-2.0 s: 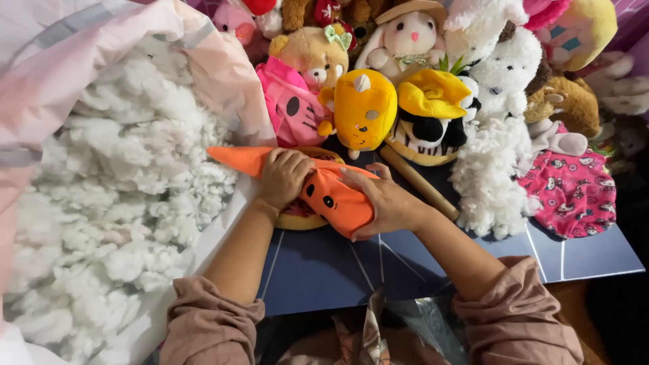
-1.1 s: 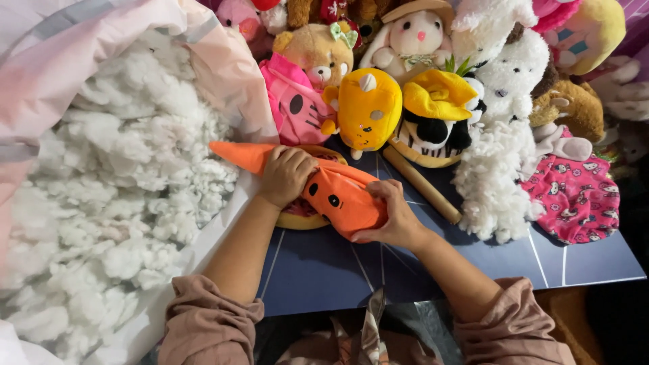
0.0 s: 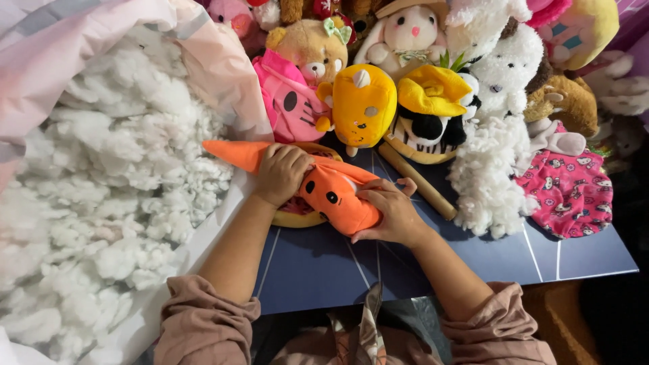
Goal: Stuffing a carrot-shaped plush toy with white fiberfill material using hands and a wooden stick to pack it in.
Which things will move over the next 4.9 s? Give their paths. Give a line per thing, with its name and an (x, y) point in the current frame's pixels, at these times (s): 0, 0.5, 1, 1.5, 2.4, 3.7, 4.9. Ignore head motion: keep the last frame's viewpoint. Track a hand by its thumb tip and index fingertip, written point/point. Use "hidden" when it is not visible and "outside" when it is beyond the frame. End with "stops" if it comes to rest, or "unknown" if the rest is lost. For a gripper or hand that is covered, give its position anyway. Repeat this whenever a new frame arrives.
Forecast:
orange carrot plush toy: (316, 181) (318, 181) (318, 181) (323, 172) (328, 174) (332, 196) (336, 211)
left hand: (312, 160)/(308, 163) (315, 161)/(307, 165) (310, 154)/(303, 167) (316, 158)/(314, 164) (324, 173)/(320, 176) (335, 193)/(310, 181) (326, 235)/(323, 196)
right hand: (350, 247)/(358, 200) (343, 237)/(370, 224) (343, 244)/(361, 222) (368, 213)/(369, 176) (360, 214)/(402, 156) (381, 175)/(382, 176) (366, 242)/(366, 186)

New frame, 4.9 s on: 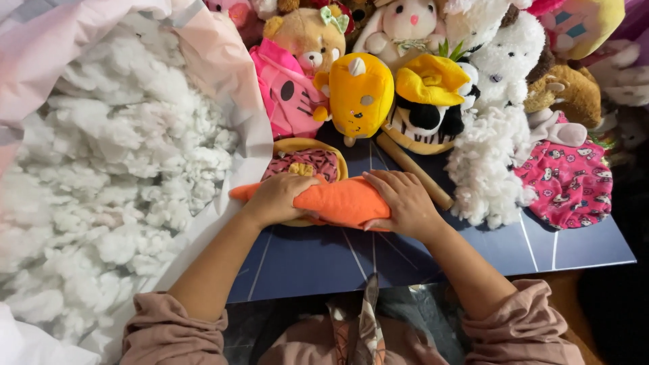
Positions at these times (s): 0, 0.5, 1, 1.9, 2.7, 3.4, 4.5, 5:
orange carrot plush toy: (333, 199) (330, 191) (330, 186) (331, 191) (330, 186) (345, 177) (368, 169) (325, 126)
left hand: (323, 223)/(320, 185) (321, 219)/(319, 171) (325, 211)/(314, 168) (362, 230)/(362, 175) (316, 212)/(314, 153) (323, 205)/(325, 144) (319, 156)/(328, 155) (333, 194)/(320, 151)
right hand: (362, 230)/(362, 174) (356, 209)/(360, 189) (344, 200)/(346, 187) (371, 212)/(369, 168) (376, 203)/(388, 157) (407, 158)/(408, 143) (391, 193)/(383, 192) (353, 201)/(363, 154)

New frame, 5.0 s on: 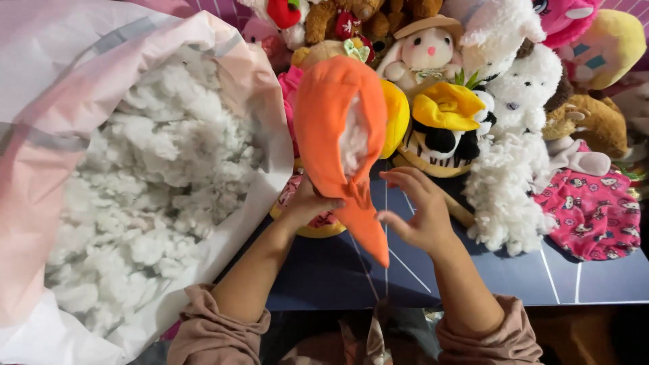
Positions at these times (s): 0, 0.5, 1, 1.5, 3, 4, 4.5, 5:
orange carrot plush toy: (345, 147) (351, 189) (349, 186) (353, 183) (343, 187) (343, 192) (349, 198) (350, 198)
wooden stick: (438, 195) (438, 195) (438, 195) (438, 195) (438, 195) (438, 195) (438, 195) (419, 124)
left hand: (350, 212)/(339, 170) (364, 226)/(364, 201) (355, 226)/(352, 192) (359, 198)/(359, 175) (315, 145)/(304, 162) (318, 143)/(302, 162) (318, 147)/(310, 161) (314, 145)/(310, 157)
right hand: (369, 218)/(380, 174) (392, 222)/(387, 189) (388, 218)/(386, 182) (383, 214)/(386, 178) (360, 216)/(347, 176) (349, 233)/(348, 192) (393, 174)/(392, 165) (421, 183)/(430, 154)

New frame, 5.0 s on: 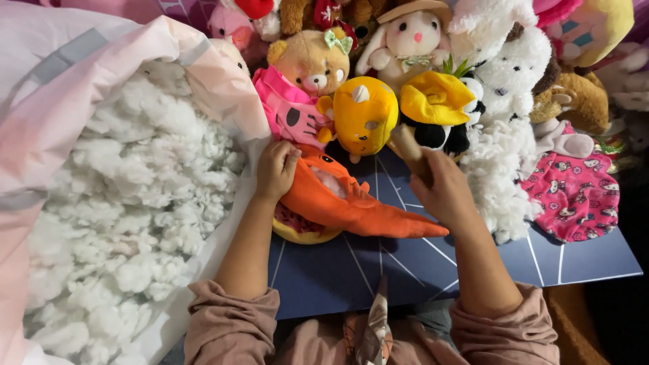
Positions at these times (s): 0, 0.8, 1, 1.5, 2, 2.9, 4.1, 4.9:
wooden stick: (414, 157) (337, 142) (325, 149) (322, 167) (358, 160) (340, 158) (340, 155) (352, 159)
right hand: (411, 181)/(419, 151) (326, 148)/(326, 126) (314, 158)/(319, 147) (319, 183)/(317, 170) (345, 167)/(354, 148) (333, 172)/(328, 167) (331, 164)/(332, 158) (323, 169)/(330, 174)

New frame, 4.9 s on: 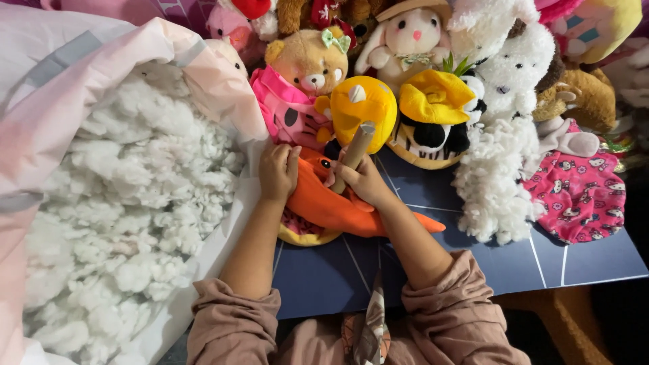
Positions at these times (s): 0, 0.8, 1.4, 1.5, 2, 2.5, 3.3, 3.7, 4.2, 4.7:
orange carrot plush toy: (339, 205) (340, 202) (342, 201) (342, 203) (342, 200) (343, 203) (347, 199) (347, 200) (347, 185) (349, 186)
wooden stick: (352, 158) (359, 165) (331, 192) (332, 184) (376, 163) (358, 171) (419, 164) (417, 172) stops
left hand: (297, 147)/(292, 160) (298, 147)/(292, 163) (300, 147)/(291, 163) (299, 147)/(289, 165) (301, 146)/(294, 164) (299, 144)/(291, 163) (293, 142)/(289, 159) (294, 141)/(290, 161) (309, 160)/(303, 148) (305, 154)/(302, 151)
right hand: (323, 168)/(330, 173) (335, 172)/(338, 173) (324, 191)/(322, 180) (326, 188)/(328, 178) (351, 161)/(358, 160) (333, 181)/(340, 183) (423, 180)/(430, 163) (416, 172)/(422, 164) (375, 219)/(378, 184) (401, 221)/(402, 187)

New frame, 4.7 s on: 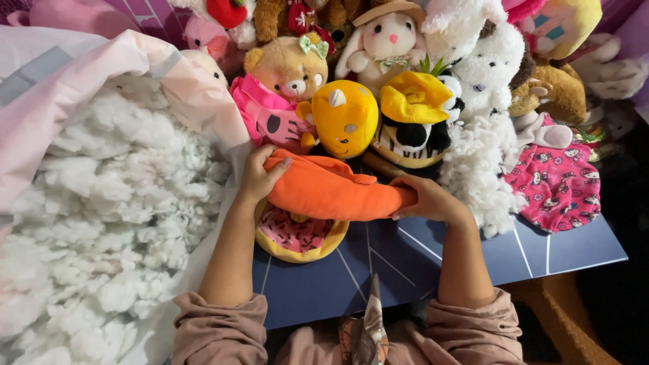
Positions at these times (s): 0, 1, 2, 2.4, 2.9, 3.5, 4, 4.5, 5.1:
orange carrot plush toy: (335, 190) (342, 203) (351, 194) (348, 193) (347, 194) (349, 195) (346, 200) stops
handful of white fiberfill: hidden hidden hidden (483, 138) (498, 139) (394, 164) (348, 179) (335, 182) (331, 187)
left hand: (289, 160)/(287, 158) (299, 197)/(290, 170) (306, 200)/(301, 165) (307, 200)/(300, 165) (306, 198)/(299, 165) (324, 213)/(313, 178) (337, 189)/(340, 169) (331, 188)/(330, 173) (335, 187)/(337, 174)
right hand: (388, 222)/(387, 187) (330, 200)/(342, 170) (456, 144)/(474, 102) (452, 156)/(453, 133) (491, 125)/(505, 125) (397, 154)/(405, 151) (349, 196)/(359, 152) (346, 184)/(346, 171) (344, 191)/(342, 181)

